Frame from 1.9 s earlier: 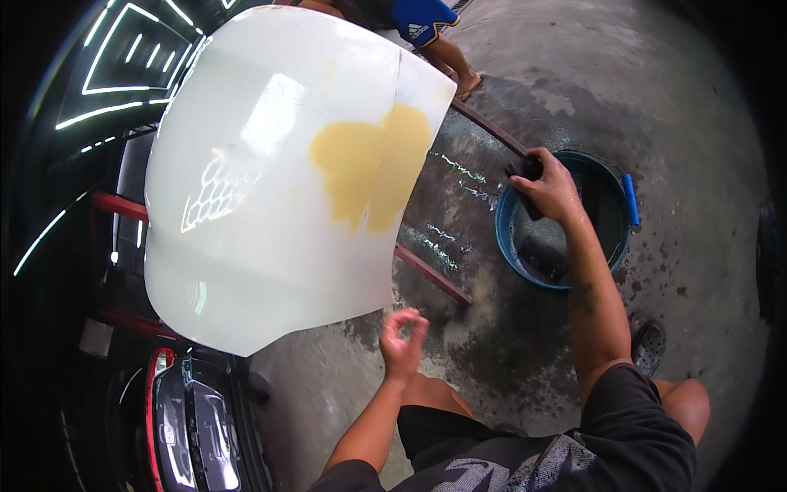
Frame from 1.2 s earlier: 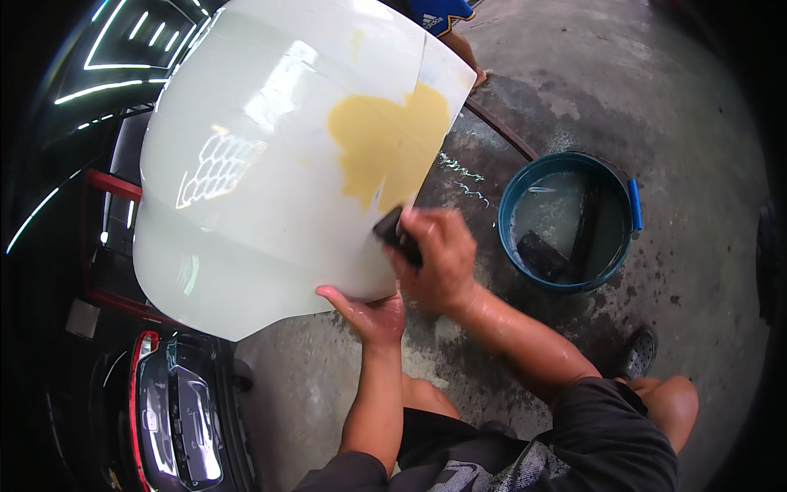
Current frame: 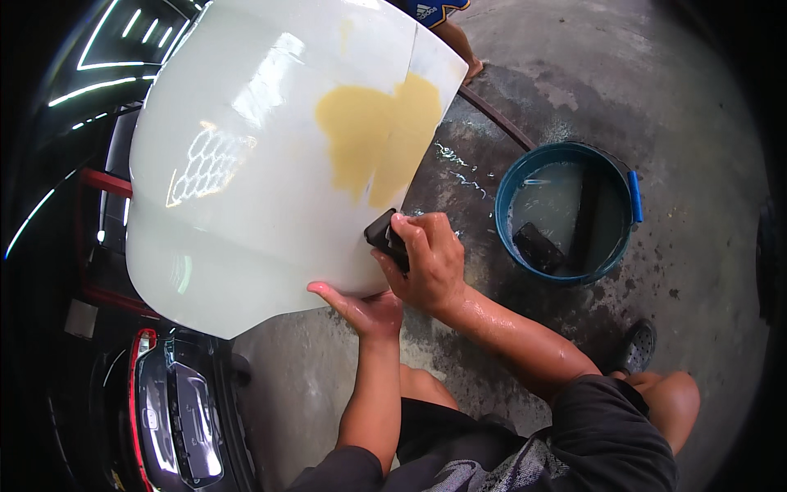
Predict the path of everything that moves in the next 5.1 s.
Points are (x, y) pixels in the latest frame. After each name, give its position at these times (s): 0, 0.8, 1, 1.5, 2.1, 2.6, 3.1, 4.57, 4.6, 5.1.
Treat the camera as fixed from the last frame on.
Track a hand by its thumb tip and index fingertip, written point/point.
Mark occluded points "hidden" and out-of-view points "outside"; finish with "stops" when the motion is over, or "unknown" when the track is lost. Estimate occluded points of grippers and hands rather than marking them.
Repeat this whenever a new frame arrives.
black sanding block: (387, 239) (392, 174) (390, 180) (380, 230) (378, 222) (402, 130) (562, 99) (465, 70) (465, 70) (441, 120)
right hand: (384, 249)/(392, 216) (387, 189)/(400, 148) (388, 195)/(398, 153) (375, 242)/(378, 205) (374, 235)/(379, 199) (393, 144)/(411, 104) (549, 93)/(578, 83) (462, 82)/(489, 53) (455, 80)/(481, 49) (436, 133)/(450, 105)

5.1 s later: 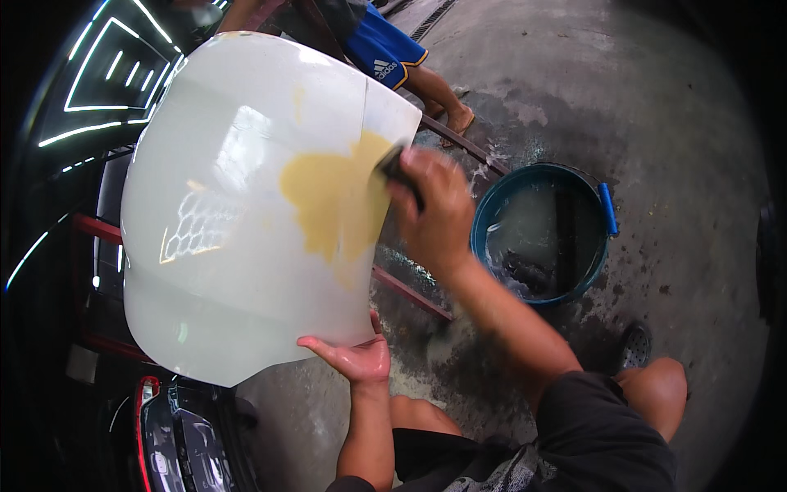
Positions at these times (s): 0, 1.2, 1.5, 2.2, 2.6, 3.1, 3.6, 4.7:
black sanding block: (398, 172) (400, 123) (397, 118) (374, 151) (367, 177) (384, 130) (364, 132) (379, 162)
right hand: (395, 184)/(404, 156) (390, 138)/(399, 110) (390, 138)/(399, 107) (372, 167)/(380, 135) (366, 181)/(369, 151) (381, 144)/(392, 114) (367, 157)/(370, 125) (374, 182)/(387, 150)

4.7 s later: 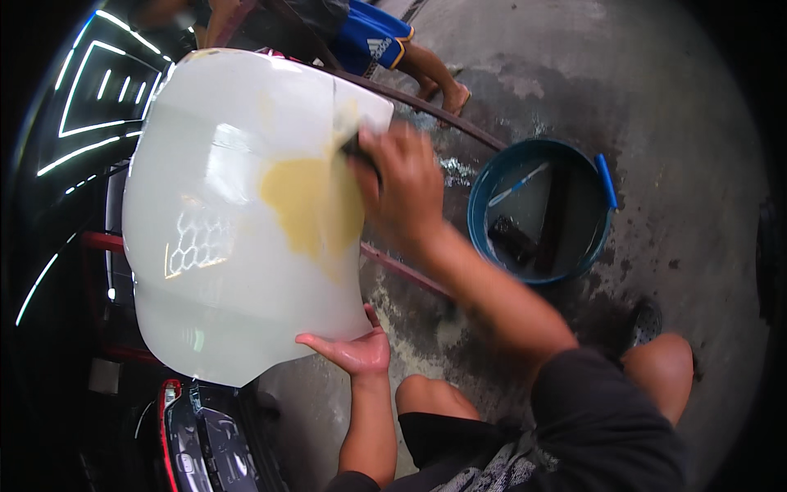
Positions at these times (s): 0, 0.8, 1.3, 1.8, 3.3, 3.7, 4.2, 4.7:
black sanding block: (358, 153) (385, 149) (454, 113) (385, 208) (399, 214) (421, 192) (447, 167) (370, 218)
left hand: (294, 333)/(315, 295) (297, 335)/(316, 295) (292, 331)/(308, 289) (292, 330)/(312, 290) (298, 328)/(316, 283) (299, 323)/(317, 280) (297, 324)/(317, 281) (295, 330)/(320, 275)
right hand: (355, 173)/(363, 140) (380, 161)/(388, 132) (429, 121)/(458, 74) (391, 216)/(356, 152) (397, 237)/(355, 213) (527, 189)/(532, 172) (432, 161)/(454, 138) (357, 228)/(372, 191)

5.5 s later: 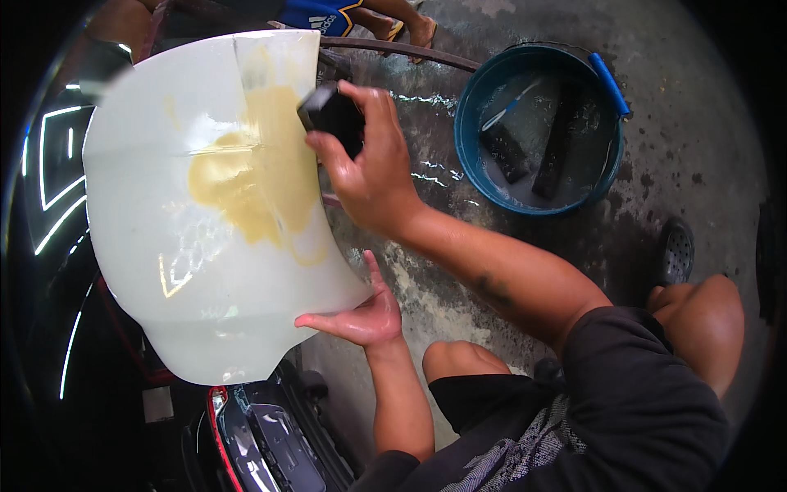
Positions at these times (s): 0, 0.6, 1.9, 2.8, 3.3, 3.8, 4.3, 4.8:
black sanding block: (332, 118) (332, 104) (377, 194) (378, 271) (379, 255) (492, 125) (504, 127) (304, 69)
left hand: (291, 325)/(307, 261) (293, 319)/(306, 262) (289, 323)/(300, 264) (290, 324)/(304, 257) (291, 327)/(301, 262) (287, 332)/(295, 279) (292, 322)/(300, 268) (292, 322)/(302, 268)
right hand: (318, 141)/(344, 87) (318, 131)/(342, 80) (354, 218)/(327, 108) (358, 302)/(321, 181) (364, 277)/(316, 183) (500, 125)/(497, 118) (503, 116)/(516, 110) (288, 93)/(303, 41)

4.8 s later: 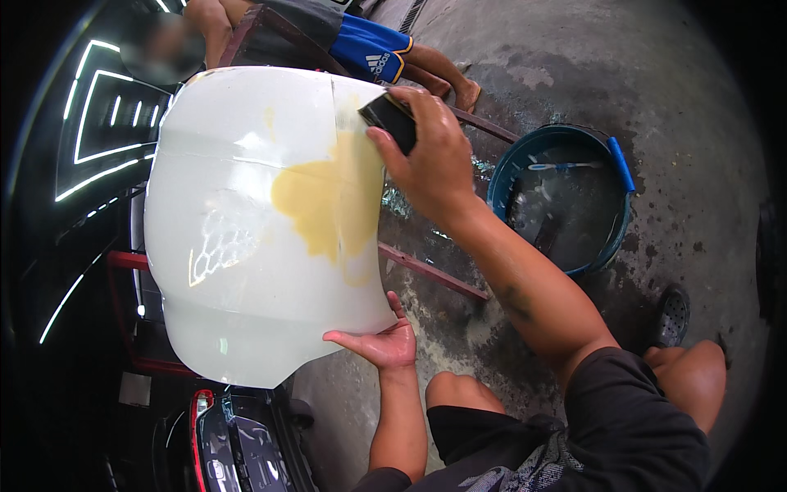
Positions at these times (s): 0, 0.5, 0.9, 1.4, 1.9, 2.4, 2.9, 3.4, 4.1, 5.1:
black sanding block: (391, 122) (384, 152) (371, 188) (378, 143) (374, 161) (380, 189) (377, 122) (365, 203) (356, 196) (365, 190)
right hand: (374, 137)/(396, 99) (378, 172)/(382, 144) (366, 197)/(368, 171) (375, 165)/(378, 137) (376, 180)/(379, 155) (379, 206)/(382, 180) (372, 136)/(378, 111) (359, 223)/(358, 200) (353, 215)/(350, 191) (362, 197)/(362, 174)

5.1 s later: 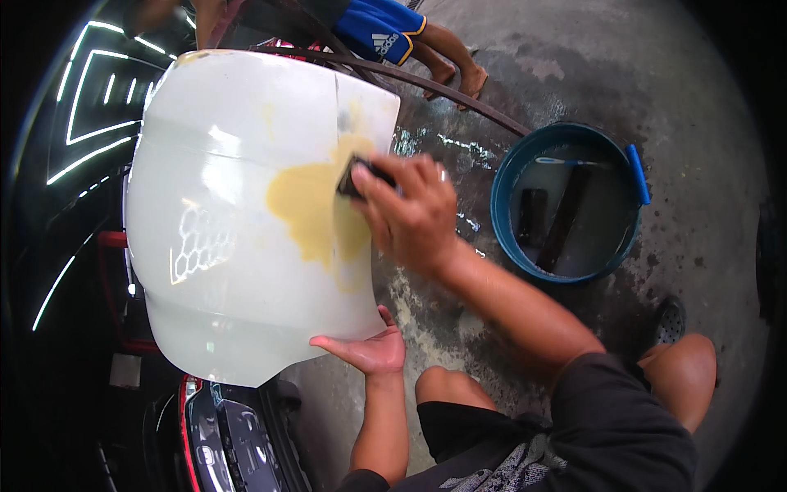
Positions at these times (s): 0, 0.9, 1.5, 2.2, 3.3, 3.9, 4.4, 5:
black sanding block: (363, 180) (469, 60) (539, 173) (542, 170) (539, 177) (538, 198) (533, 143) (576, 189)
left hand: (308, 336)/(330, 295) (315, 332)/(336, 291) (396, 247)/(357, 182) (392, 308)/(356, 249) (363, 222)/(311, 137) (340, 320)/(300, 267) (393, 307)/(351, 262) (338, 335)/(345, 290)
right hand: (359, 188)/(361, 162) (457, 69)/(483, 52) (540, 182)/(546, 173) (541, 176)/(548, 171) (540, 182)/(545, 176) (533, 195)/(536, 190) (531, 141)/(542, 133) (564, 178)/(574, 148)

